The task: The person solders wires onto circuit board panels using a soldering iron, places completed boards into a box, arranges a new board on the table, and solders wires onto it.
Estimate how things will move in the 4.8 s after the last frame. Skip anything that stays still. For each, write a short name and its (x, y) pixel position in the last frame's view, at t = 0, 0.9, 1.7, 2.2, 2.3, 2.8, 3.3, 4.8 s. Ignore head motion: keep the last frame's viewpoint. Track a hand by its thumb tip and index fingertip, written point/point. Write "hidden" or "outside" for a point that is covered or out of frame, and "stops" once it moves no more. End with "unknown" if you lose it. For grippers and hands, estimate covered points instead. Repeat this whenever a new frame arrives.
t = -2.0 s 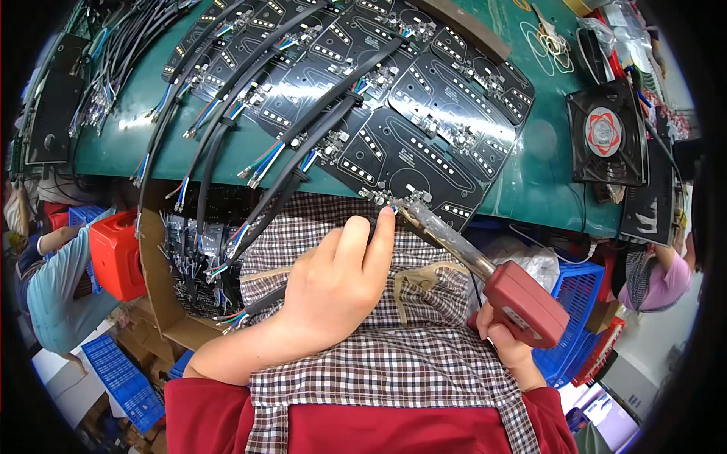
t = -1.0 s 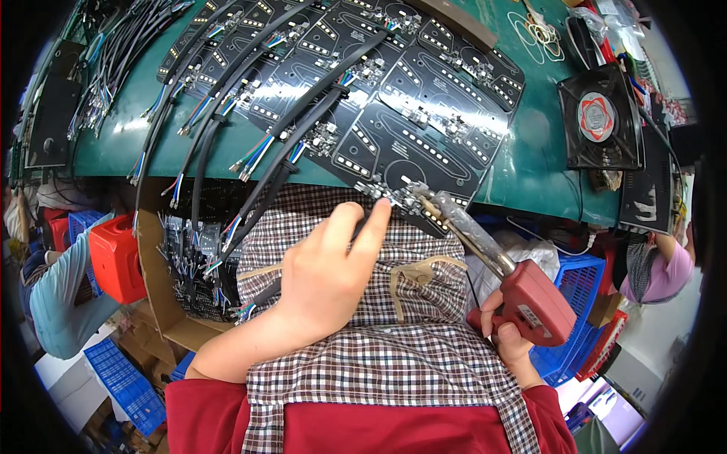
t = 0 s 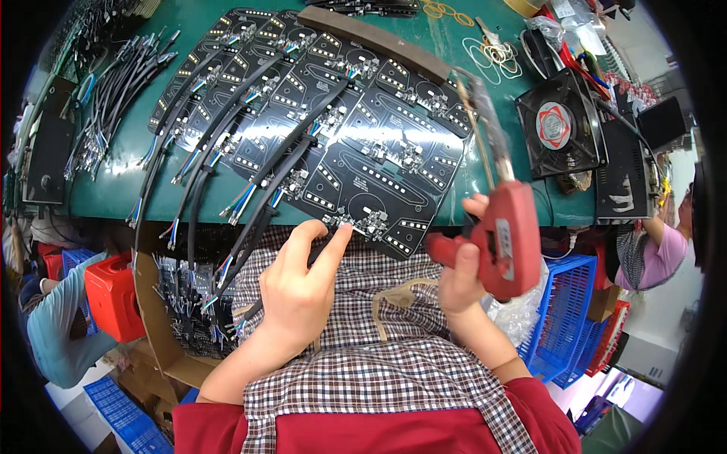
red soldering gun: (508, 227) (410, 34) (574, 194) (491, 312) (490, 309) (489, 308) (486, 310) (485, 315)
dark metal bar: (378, 37) (353, 25) (457, 65) stops
black cable with coloured wires: (284, 284) (282, 298) (296, 290) (295, 300) (294, 300) (291, 306) (286, 310) (283, 310)
left hand: (322, 263)/(341, 229) (343, 264)/(357, 242) (335, 270)/(353, 233) (337, 273)/(353, 233) (337, 273)/(353, 232) (340, 273)/(352, 227) (343, 270)/(353, 230) (354, 270)/(363, 240)
right hand: (464, 247)/(473, 201) (427, 74)/outside (511, 245)/(523, 188) (456, 348)/(480, 283) (450, 340)/(477, 282) (448, 332)/(450, 308) (447, 335)/(450, 311) (449, 331)/(456, 309)

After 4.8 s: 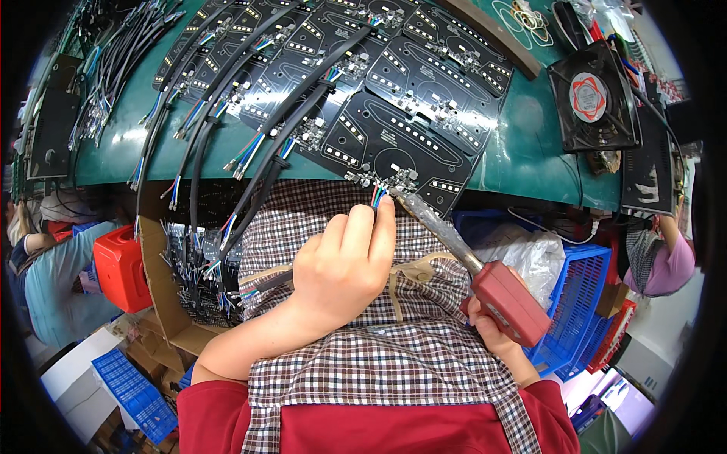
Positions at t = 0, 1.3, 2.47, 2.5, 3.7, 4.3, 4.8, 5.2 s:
red soldering gun: (504, 295) (568, 214) (551, 202) (551, 203) (547, 240) (545, 237) (545, 238) (559, 234)
black cable with coloured wires: (290, 276) (341, 266) hidden hidden hidden hidden hidden hidden
black cable with coloured wires: hidden (101, 26) (423, 279) (424, 280) (378, 184) stops
left hand: (369, 234)/(381, 201) (104, 9)/(107, 3) (472, 235)/(469, 231) (471, 232)/(469, 230) (398, 170)/(415, 129) (395, 173)/(413, 126) stops
right hand: (465, 309)/(474, 285) (553, 240)/(550, 203) (473, 227)/(480, 193) (471, 229)/(479, 193) (509, 268)/(519, 221) (509, 269)/(521, 219) (508, 272)/(518, 222) (528, 266)/(533, 212)

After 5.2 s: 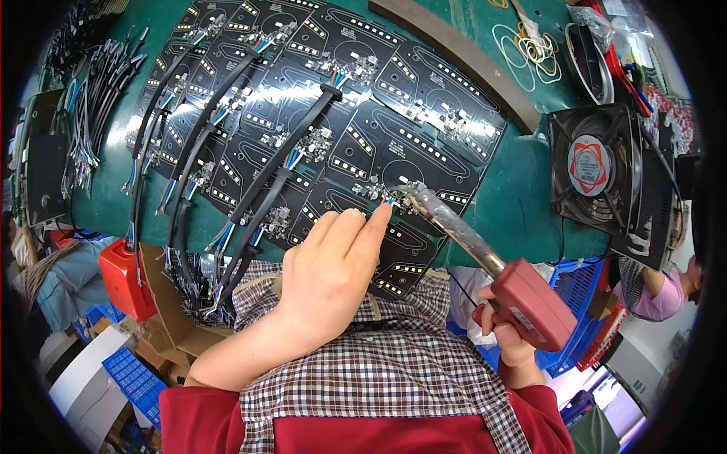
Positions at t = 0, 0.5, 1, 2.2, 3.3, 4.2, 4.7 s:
red soldering gun: (526, 299) (519, 298) (525, 301) (513, 306) (514, 304) (503, 307) (514, 301)
right hand: (487, 330)/(507, 268) (480, 332)/(496, 277) (479, 331)/(499, 278) (468, 330)/(488, 287) (466, 330)/(484, 289) (461, 326)/(484, 282) (471, 332)/(487, 280)

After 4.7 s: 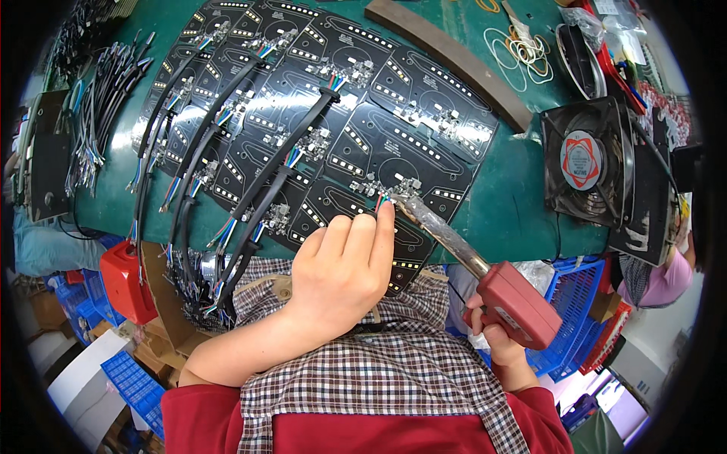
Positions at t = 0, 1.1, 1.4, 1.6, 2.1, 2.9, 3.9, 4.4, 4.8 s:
red soldering gun: (512, 299) (540, 258) (537, 255) (543, 262) (532, 242) (578, 244) (537, 240) (533, 246) (544, 246)
black cable with coloured wires: (352, 259) (347, 274) (347, 274) (347, 274) hidden hidden hidden hidden hidden
black cable with coloured wires: hidden hidden (116, 95) (68, 90) (362, 297) (345, 291) (372, 194) stops
left hand: (366, 242)/(383, 202) (172, 80)/(174, 68) (144, 69)/(144, 59) (76, 47)/(85, 35) (412, 274)/(424, 270) (383, 230)/(389, 206) (395, 171)/(414, 137) (396, 171)/(414, 137) (394, 180)/(412, 136)
right hand: (469, 330)/(485, 279) (523, 285)/(530, 244) (519, 277)/(526, 242) (523, 286)/(534, 249) (445, 304)/(484, 232) (506, 288)/(530, 235) (504, 275)/(515, 213) (493, 281)/(508, 225) (507, 279)/(521, 217)

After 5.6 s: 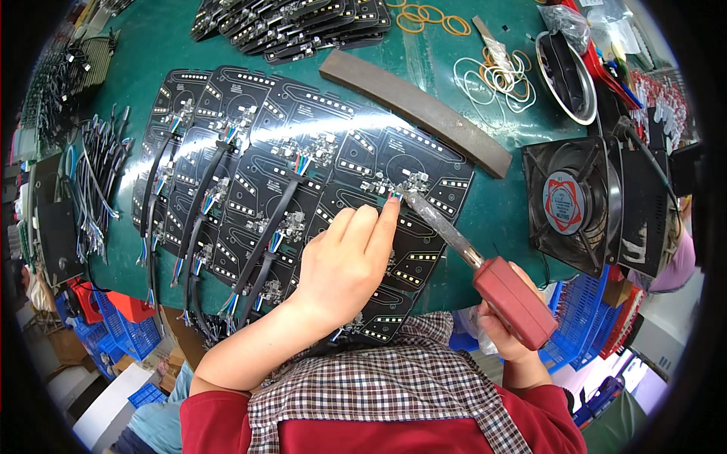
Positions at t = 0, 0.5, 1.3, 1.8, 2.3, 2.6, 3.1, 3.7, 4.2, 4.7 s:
red soldering gun: (509, 295) (524, 283) (524, 282) (522, 282) (519, 284) (524, 287) (524, 288) (529, 286) (511, 294) (521, 279)
left hand: (374, 230)/(391, 201) (376, 242)/(390, 200) (379, 245)/(397, 202) unknown
right hand: (471, 313)/(502, 257) (489, 323)/(508, 251) (485, 321)/(505, 256) (483, 322)/(503, 255) (481, 318)/(501, 254) (484, 324)/(508, 256) (484, 321)/(507, 259) (494, 325)/(508, 255) (471, 317)/(498, 266) (487, 317)/(503, 251)

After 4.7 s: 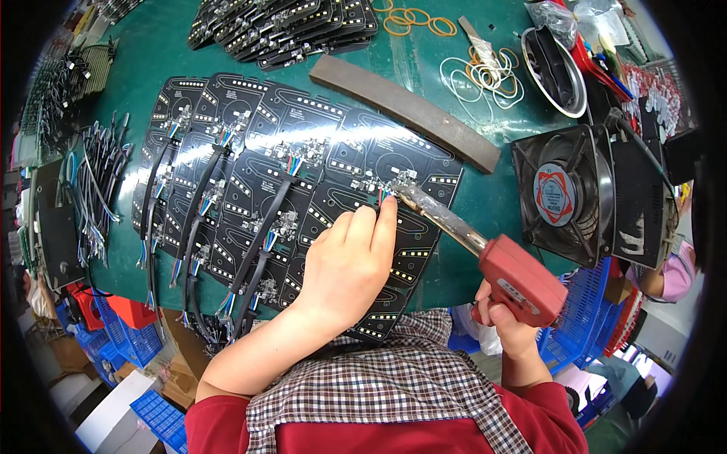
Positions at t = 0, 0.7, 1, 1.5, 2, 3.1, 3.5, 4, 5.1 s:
red soldering gun: (516, 275) (537, 275) (545, 290) (551, 270) (564, 331) (487, 352) (505, 363) (496, 355) (540, 360)
batch of overlapping black circuit board panels: (293, 199) (293, 199) (293, 199) (270, 183) (237, 190) (208, 157) (230, 146) (198, 130) (152, 202)
left hand: (373, 233)/(389, 200) (367, 224)/(382, 191) (395, 299)/(393, 237) (335, 306)/(322, 261) (251, 289)/(254, 254) (184, 263)/(156, 225) (193, 274)/(167, 243) (127, 231)/(105, 203) (66, 292)/(53, 271)
right hand: (483, 313)/(497, 248) (511, 309)/(513, 253) (516, 309)/(527, 273) (520, 302)/(537, 269) (536, 343)/(549, 317) (454, 386)/(476, 352) (471, 389)/(494, 356) (463, 386)/(485, 344) (514, 374)/(534, 339)

